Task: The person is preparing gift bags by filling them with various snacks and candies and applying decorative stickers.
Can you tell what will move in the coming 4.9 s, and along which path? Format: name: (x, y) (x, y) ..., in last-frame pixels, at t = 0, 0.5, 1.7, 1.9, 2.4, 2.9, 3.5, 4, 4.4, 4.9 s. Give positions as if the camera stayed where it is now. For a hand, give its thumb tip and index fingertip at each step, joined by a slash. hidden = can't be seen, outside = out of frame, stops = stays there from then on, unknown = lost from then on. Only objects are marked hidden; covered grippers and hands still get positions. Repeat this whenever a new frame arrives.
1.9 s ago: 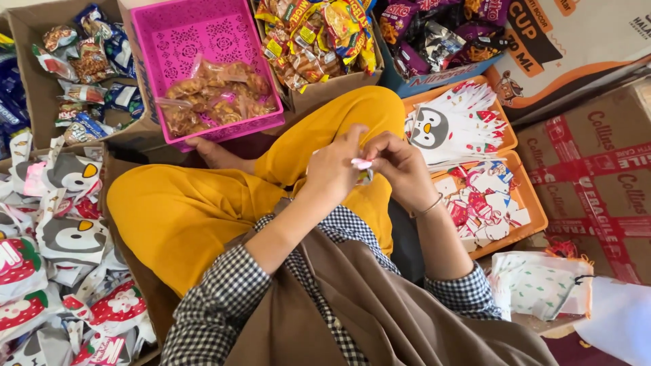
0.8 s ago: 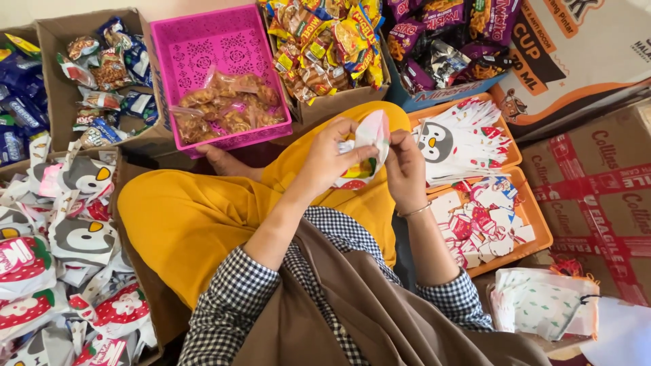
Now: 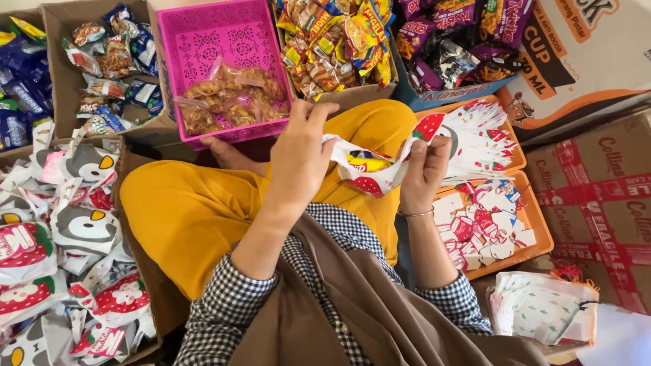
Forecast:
strawberry-print gift bag: (368, 171) (365, 172) (367, 180) (373, 183) (371, 184) (366, 182) (359, 190) (355, 181) (348, 185) (350, 183)
red birthday tag: hidden hidden hidden (489, 219) (493, 204) (467, 163) (440, 156) (391, 167) (372, 167) (377, 162)
left hand: (331, 144)/(335, 108) (353, 135)/(350, 99) (358, 141)/(362, 145) (391, 200)/(371, 148) (381, 176)/(370, 164) (365, 145)/(355, 144) (382, 173)/(361, 126) (388, 161)/(349, 121) (371, 164)/(368, 157) (361, 165)/(360, 143)
right hand: (424, 145)/(418, 145) (408, 150)/(407, 153) (468, 241)/(477, 233) (464, 243)/(483, 223) (494, 205)/(502, 211) (474, 171)/(480, 159) (449, 158)/(453, 138) (392, 162)/(395, 126) (379, 162)/(380, 128) (387, 157)/(384, 148)

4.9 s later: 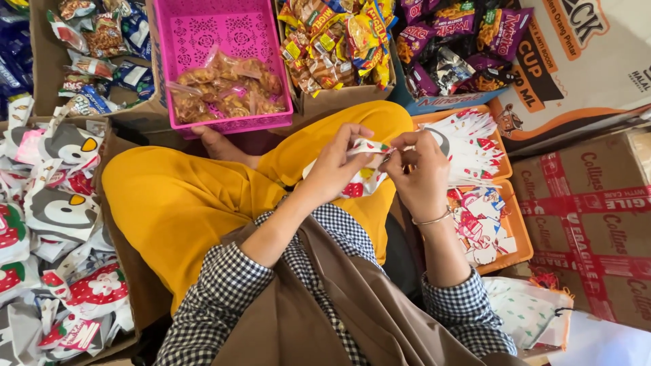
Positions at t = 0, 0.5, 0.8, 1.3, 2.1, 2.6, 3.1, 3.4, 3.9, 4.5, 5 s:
strawberry-print gift bag: (358, 175) (360, 172) (365, 182) (352, 180) (286, 166) (294, 163) (289, 170) (285, 178) (276, 177) (276, 182) (245, 175)
red birthday tag: (388, 155) hidden hidden hidden (342, 174) (328, 178) (324, 171) (322, 186) (306, 184) (306, 188) (263, 188)
left hand: (370, 157)/(370, 135) (384, 151)/(380, 122) (380, 167)/(379, 152) (369, 167)/(360, 161) (288, 112)/(299, 127) (309, 130)/(304, 126) (283, 128)/(292, 124) (295, 137)/(285, 108) (299, 138)/(280, 145) (280, 123)/(287, 131) (233, 109)/(245, 118)
right hand: (397, 151)/(397, 142) (394, 148)/(404, 142) (401, 142)/(406, 146) (385, 140)/(394, 138) (340, 175)/(349, 175) (327, 149)/(336, 145) (340, 124)/(346, 129) (304, 148)/(311, 144) (303, 145)/(302, 144) (291, 157)/(287, 156) (304, 196)/(297, 191)

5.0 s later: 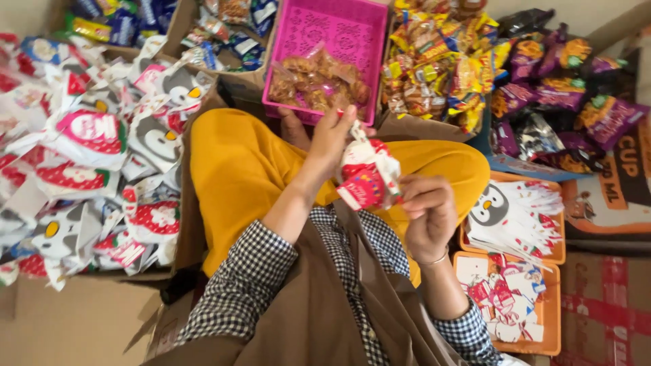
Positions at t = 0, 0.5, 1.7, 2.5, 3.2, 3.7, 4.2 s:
strawberry-print gift bag: (368, 171) (292, 176) (94, 200) stops
red birthday tag: (360, 187) (327, 170) hidden hidden hidden hidden hidden
penguin-print gift bag: (494, 207) (494, 207) hidden (516, 219) (592, 207) (387, 159) (315, 124)
left hand: (356, 108)/(359, 119) (322, 179)/(302, 142) (118, 138)/(87, 136) (356, 199)/(350, 196) (379, 176)/(373, 175) (386, 143)/(380, 137) (311, 129)/(312, 119)
right hand: (413, 210)/(401, 203) (357, 140)/(360, 133) (329, 189)/(331, 183) (522, 240)/(525, 236) (563, 215)/(594, 212) (380, 160)/(392, 158) (327, 129)/(329, 127)

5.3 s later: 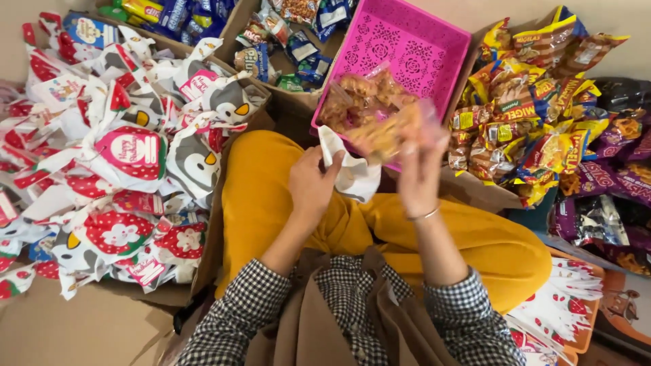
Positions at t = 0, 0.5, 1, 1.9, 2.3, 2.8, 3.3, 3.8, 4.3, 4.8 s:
penguin-print gift bag: (351, 173) (309, 167) (290, 131) (260, 102) (262, 112) (250, 138) (144, 102) (141, 80) (166, 81) (251, 136)
clear packet of brown crackers: (392, 132) (339, 181) (315, 153) (265, 105) hidden hidden hidden hidden hidden hidden
green and white peanut packet: hidden hidden hidden outside (284, 106) (228, 104) (157, 103) (150, 80) (175, 82) hidden
blue Goriorio cookie packet: hidden hidden hidden hidden hidden hidden hidden outside outside (284, 126)
left hand: (341, 155)/(329, 160) (312, 152)/(308, 158) (298, 131)/(293, 133) (235, 90)/(240, 89) (244, 101)/(248, 99) (243, 122)/(246, 119) (89, 75)/(121, 86) (99, 64)/(128, 68) (125, 60)/(154, 69) (232, 109)/(250, 108)
right hand: (406, 142)/(414, 125) (345, 193)/(361, 197) (319, 162)/(318, 144) (284, 16)/outside (308, 117)/(310, 106) (266, 135)/(269, 142) (194, 0)/outside outside outside (308, 132)/(310, 120)

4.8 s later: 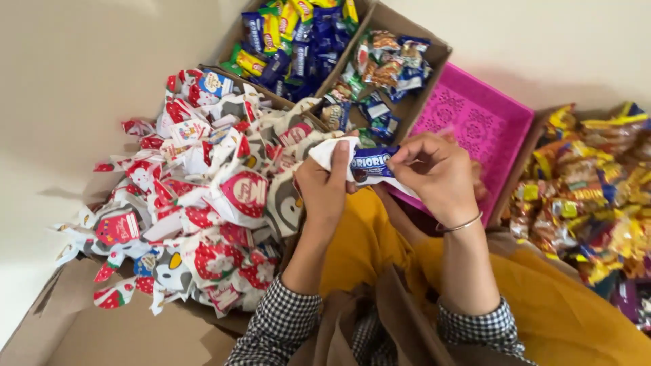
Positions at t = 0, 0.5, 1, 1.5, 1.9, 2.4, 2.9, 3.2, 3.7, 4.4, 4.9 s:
penguin-print gift bag: (351, 163) (393, 232) (454, 272) (531, 355) outside outside outside outside outside outside outside
blue Goriorio cookie packet: (373, 161) (422, 224) (458, 272) (533, 338) outside outside outside outside outside outside outside
left hand: (344, 140)/(354, 143) (417, 221)/(428, 223) (479, 286)/(452, 257) (520, 338)/(519, 321) outside outside outside outside/(620, 364) outside outside outside
right hand: (392, 168)/(396, 158) (424, 229)/(443, 227) (477, 272)/(489, 270) outside outside outside outside outside outside outside outside

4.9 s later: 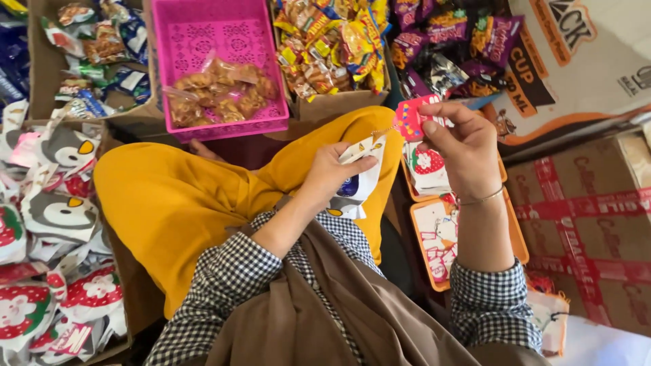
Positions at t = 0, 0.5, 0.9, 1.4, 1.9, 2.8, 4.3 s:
penguin-print gift bag: (352, 188) (345, 184) (341, 181) (337, 170) (283, 136) (325, 173) (308, 188)
blue Goriorio cookie packet: (348, 185) (339, 182) (336, 179) (336, 169) (281, 141) (325, 154) (307, 181)
pink-red birthday tag: (416, 117) (389, 118) (388, 153) (364, 146) (305, 145) hidden hidden
left hand: (380, 166)/(367, 164) (364, 159)/(354, 157) (360, 155)/(351, 153) (355, 156)/(347, 134) (288, 103)/(279, 111) (308, 159)/(316, 163) (320, 159)/(304, 158)
right hand: (427, 125)/(428, 111) (400, 125)/(399, 112) (394, 161)/(395, 147) (366, 141)/(376, 139) (346, 182)/(353, 175) (343, 134)/(347, 144) (315, 170)/(315, 141)

